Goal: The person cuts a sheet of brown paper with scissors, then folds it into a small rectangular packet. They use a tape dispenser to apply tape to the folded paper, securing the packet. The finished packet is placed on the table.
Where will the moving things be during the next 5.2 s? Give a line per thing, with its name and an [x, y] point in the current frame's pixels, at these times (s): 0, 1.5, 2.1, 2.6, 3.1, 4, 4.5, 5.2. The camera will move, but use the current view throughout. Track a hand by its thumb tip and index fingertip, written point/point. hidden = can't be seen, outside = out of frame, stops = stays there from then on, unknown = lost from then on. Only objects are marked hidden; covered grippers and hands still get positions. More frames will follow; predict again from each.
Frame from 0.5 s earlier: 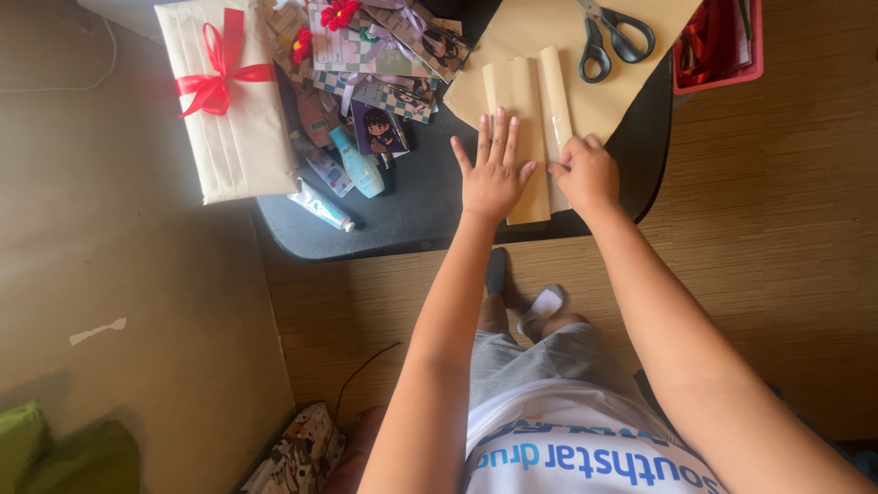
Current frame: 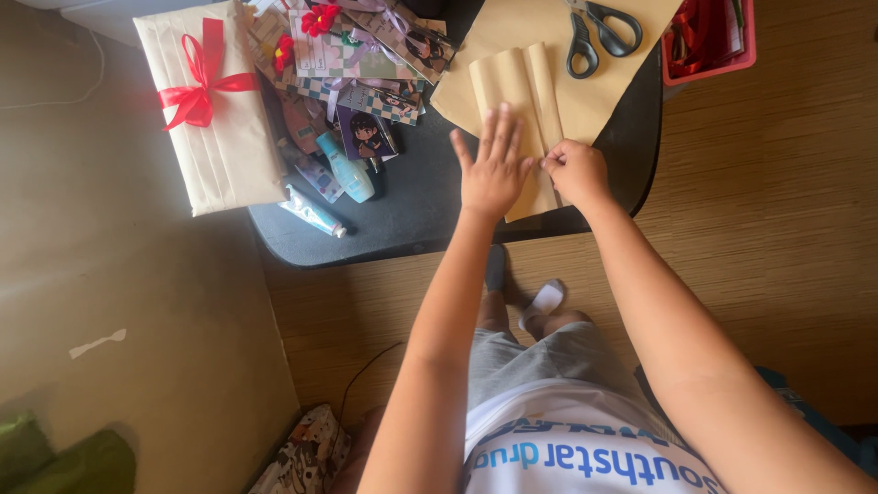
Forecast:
folded brown paper packet: [523, 130] [509, 133] [503, 133] [506, 144] [500, 149] [580, 68] outside outside
left hand: [532, 158]/[515, 117] [536, 193]/[522, 129] [533, 205]/[524, 121] [521, 176]/[525, 72] [521, 171]/[481, 117] [577, 43]/outside outside outside
right hand: [543, 161]/[548, 162] [526, 186]/[523, 143] [520, 194]/[515, 147] [527, 191]/[524, 164] [527, 160]/[539, 137] [587, 48]/[584, 36] outside outside

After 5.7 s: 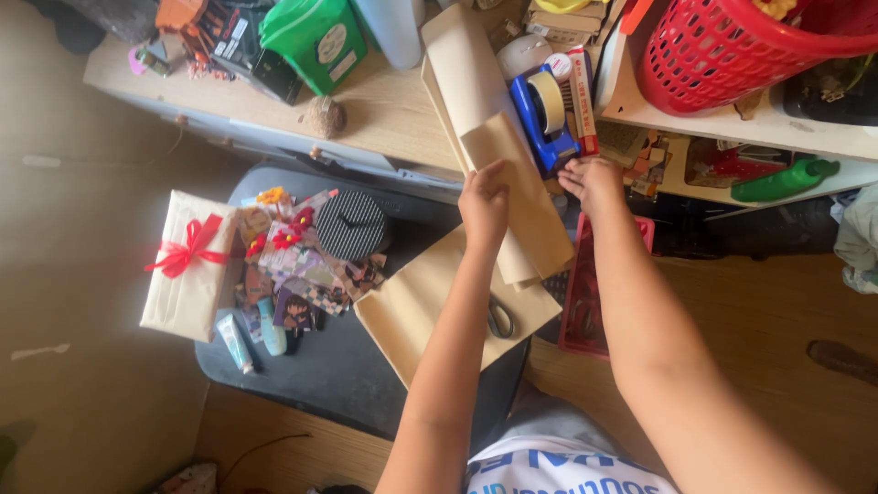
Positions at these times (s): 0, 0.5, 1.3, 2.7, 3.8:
folded brown paper packet: [516, 198] [434, 236] [400, 352] [405, 346] [412, 345]
left hand: [501, 188]/[501, 163] [432, 251]/[414, 223] [387, 370]/[370, 355] [422, 397]/[402, 353] [371, 352]/[363, 339]
right hand: [569, 154]/[566, 152] [482, 217]/[481, 219] [406, 356]/[410, 357] [423, 351]/[427, 346] [410, 391]/[392, 363]

